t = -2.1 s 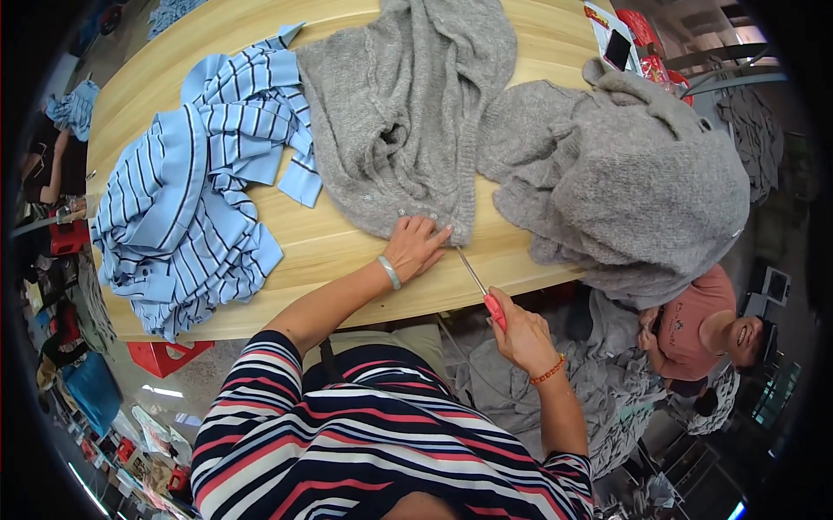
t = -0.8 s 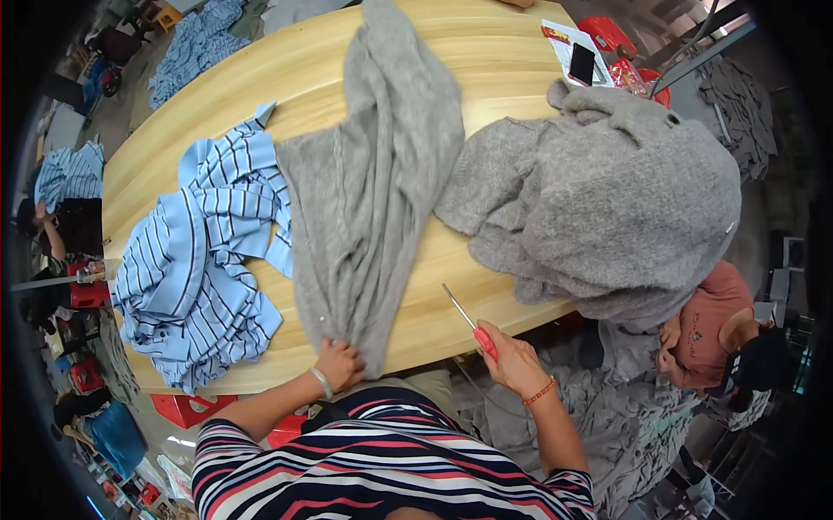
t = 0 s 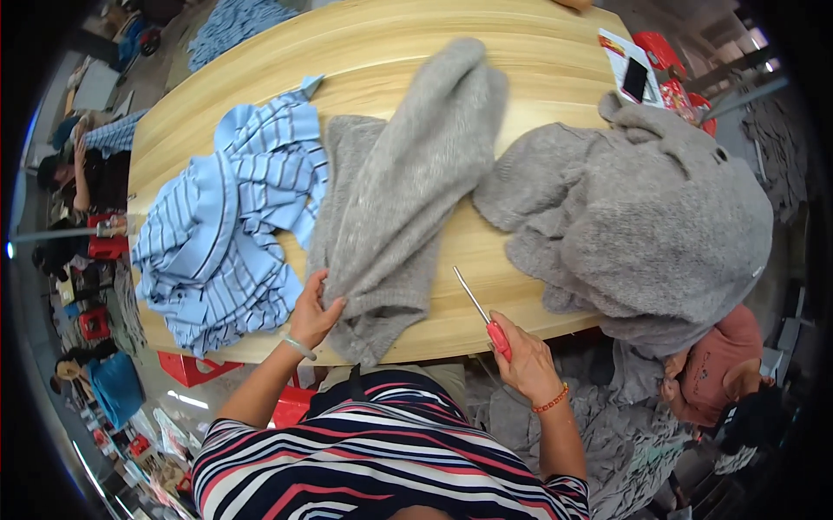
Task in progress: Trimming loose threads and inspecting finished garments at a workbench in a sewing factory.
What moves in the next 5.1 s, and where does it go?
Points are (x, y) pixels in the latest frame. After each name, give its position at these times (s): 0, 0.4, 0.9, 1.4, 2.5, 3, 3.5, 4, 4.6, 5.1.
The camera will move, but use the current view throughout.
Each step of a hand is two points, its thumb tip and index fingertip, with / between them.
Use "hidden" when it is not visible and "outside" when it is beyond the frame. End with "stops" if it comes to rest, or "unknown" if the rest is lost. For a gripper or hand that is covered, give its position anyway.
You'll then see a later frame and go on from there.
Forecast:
grey knit cardigan: (404, 201) (399, 216) (397, 217) (402, 210) (398, 221) (394, 222) (400, 212) (510, 206) (707, 249) (697, 223)
red air gun with metal nozzle: (493, 330) (426, 343) (416, 299) (416, 294) (415, 333) (427, 320) (464, 354) (508, 348) (535, 353) (505, 346)
left hand: (347, 298)/(339, 271) (383, 282)/(388, 255) (391, 284)/(396, 258) (398, 248)/(398, 219) (389, 273)/(389, 239) (387, 276)/(387, 241) (349, 308)/(385, 280) (474, 174)/(479, 119) (732, 245)/(750, 209) (612, 290)/(643, 255)
right hand: (497, 347)/(498, 313) (436, 358)/(433, 327) (422, 322)/(423, 292) (422, 313)/(423, 278) (420, 347)/(420, 320) (427, 341)/(430, 314) (460, 367)/(471, 342) (503, 362)/(512, 342) (528, 362)/(540, 343) (498, 360)/(504, 334)

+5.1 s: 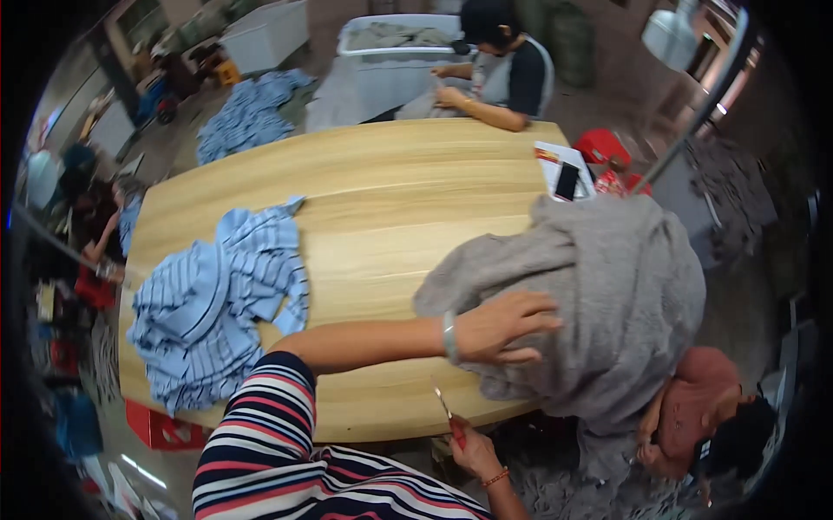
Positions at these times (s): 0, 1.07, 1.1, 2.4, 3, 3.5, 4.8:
red air gun with metal nozzle: (456, 426) (85, 392) (79, 403) (135, 426) stops
left hand: (534, 355)/(557, 320) (107, 402)/(107, 399) (96, 411)/(95, 409) (146, 439)/(146, 444) (155, 440)/(154, 445) (182, 442)/(173, 435) (283, 453)/(288, 454)
right hand: (449, 439)/(455, 417) (191, 358)/(195, 342) (200, 359)/(204, 346) (183, 377)/(191, 380) (200, 378)/(208, 380) (197, 382)/(206, 383) (212, 408)/(215, 405)

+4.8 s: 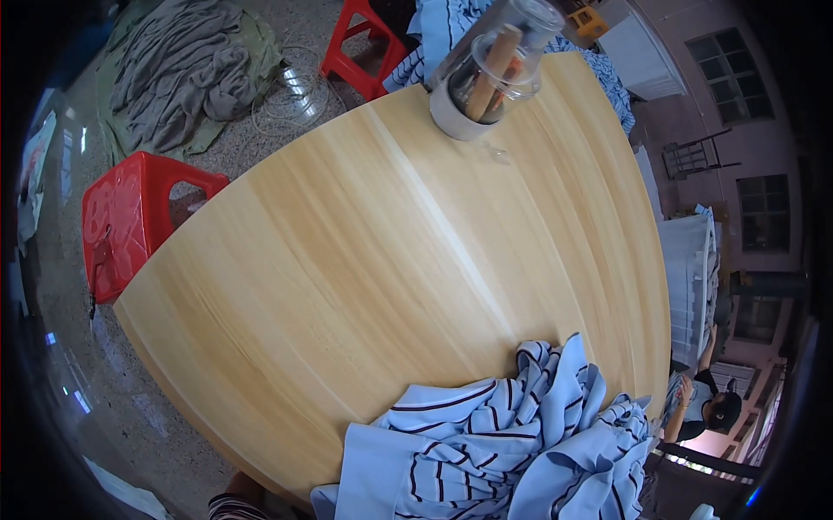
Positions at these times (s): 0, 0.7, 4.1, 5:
left hand: (305, 460)/(300, 452) (270, 414)/(265, 405) unknown

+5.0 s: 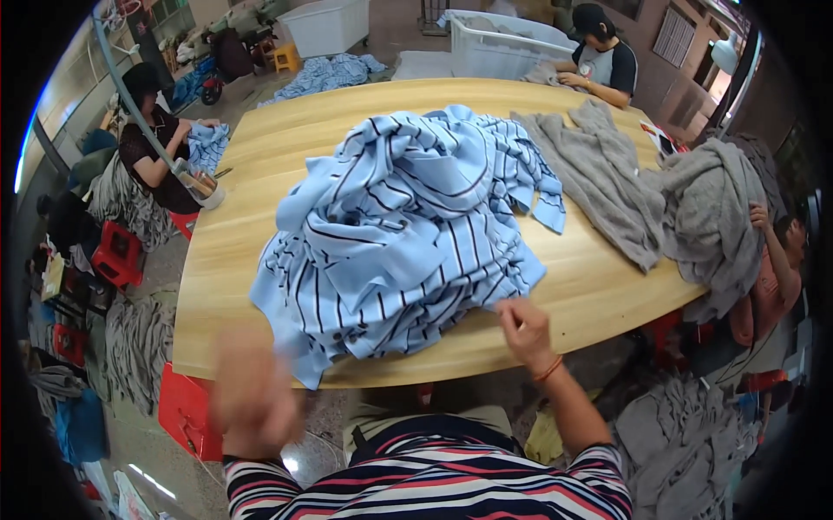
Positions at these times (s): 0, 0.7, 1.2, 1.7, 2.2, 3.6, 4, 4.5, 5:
blue striped buttoned shirt: (410, 175) (382, 163) (478, 185) (522, 324) (511, 323) (450, 347) (442, 338) (429, 245) (397, 263)
blue striped buttoned shirt: (364, 214) (328, 176) (321, 223) (396, 280) (422, 267) stops
left hand: (305, 412)/(277, 384) (295, 191)/(307, 174) (244, 298)/(247, 302) (376, 348)/(370, 312) (492, 375)/(493, 355) (353, 349)/(358, 323) (347, 320)/(351, 312) (307, 220)/(296, 186) (288, 257)/(293, 246)
right hand: (499, 306)/(496, 302) (425, 197)/(422, 190) (606, 229)/(600, 217) (557, 321)/(576, 289) (545, 313)/(569, 276) (547, 257)/(556, 278) (562, 240)/(562, 264) (590, 209)/(593, 198) (482, 330)/(471, 305)

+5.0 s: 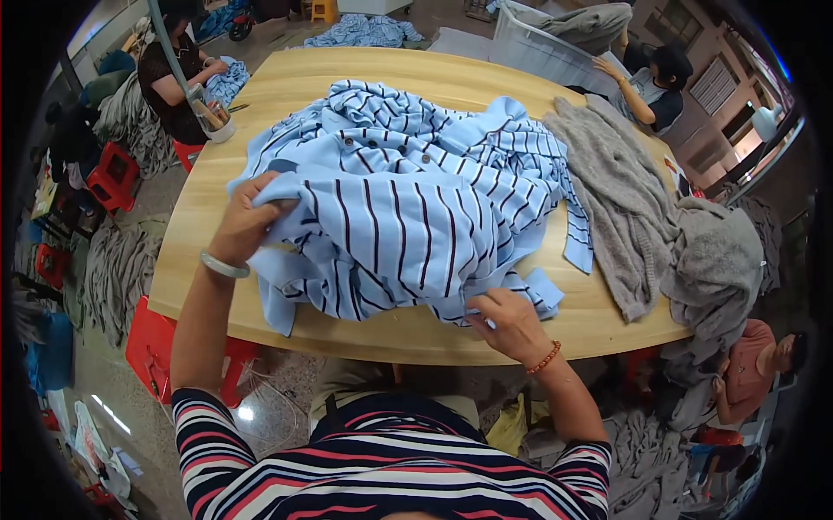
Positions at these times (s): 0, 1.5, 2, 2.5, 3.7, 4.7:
blue striped buttoned shirt: (404, 234) (415, 254) (419, 252) (427, 257) (420, 263) (416, 262)
left hand: (290, 206)/(298, 195) (317, 233)/(334, 212) (307, 209)/(310, 182) (457, 293)/(464, 277) (467, 282)/(470, 284) (454, 292)/(442, 302)
right hand: (475, 320)/(470, 293) (472, 277)/(464, 267) (476, 271)/(467, 264) (480, 285)/(475, 272) (481, 306)/(475, 296) (483, 297)/(472, 281)

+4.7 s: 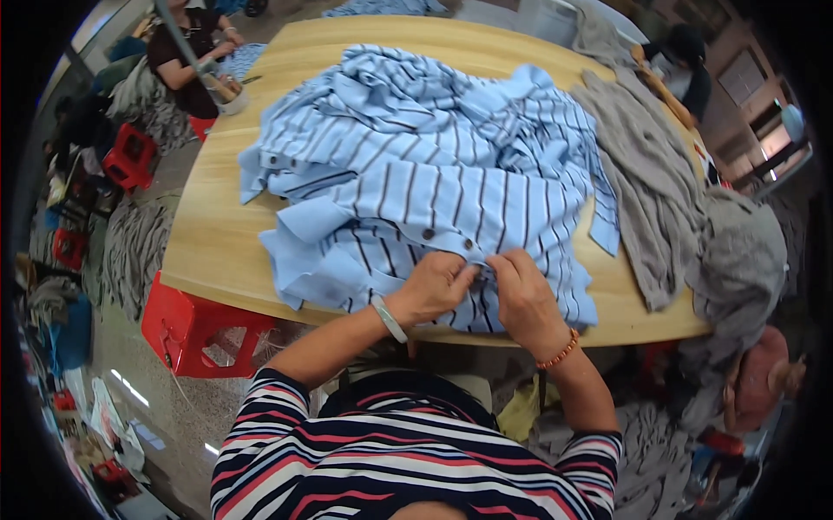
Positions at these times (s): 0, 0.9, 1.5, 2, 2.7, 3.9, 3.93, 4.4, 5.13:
blue striped buttoned shirt: (436, 237) (452, 242) (449, 244) (442, 243) (436, 239) (485, 244) (491, 245) (495, 245) (464, 254)
left hand: (475, 270)/(462, 279) (470, 263)/(447, 278) (466, 276)/(456, 282) (431, 297)/(430, 289) (433, 297)/(440, 284) (427, 269)/(423, 276) (429, 268)/(425, 276) (429, 279)/(429, 280) (426, 287)/(417, 288)
right hand: (505, 277)/(494, 260) (491, 282)/(487, 273) (489, 285)/(488, 280) (461, 292)/(454, 273) (458, 305)/(459, 296) (442, 299)/(442, 287) (442, 298)/(445, 288) (450, 295)/(454, 285) (459, 306)/(454, 295)

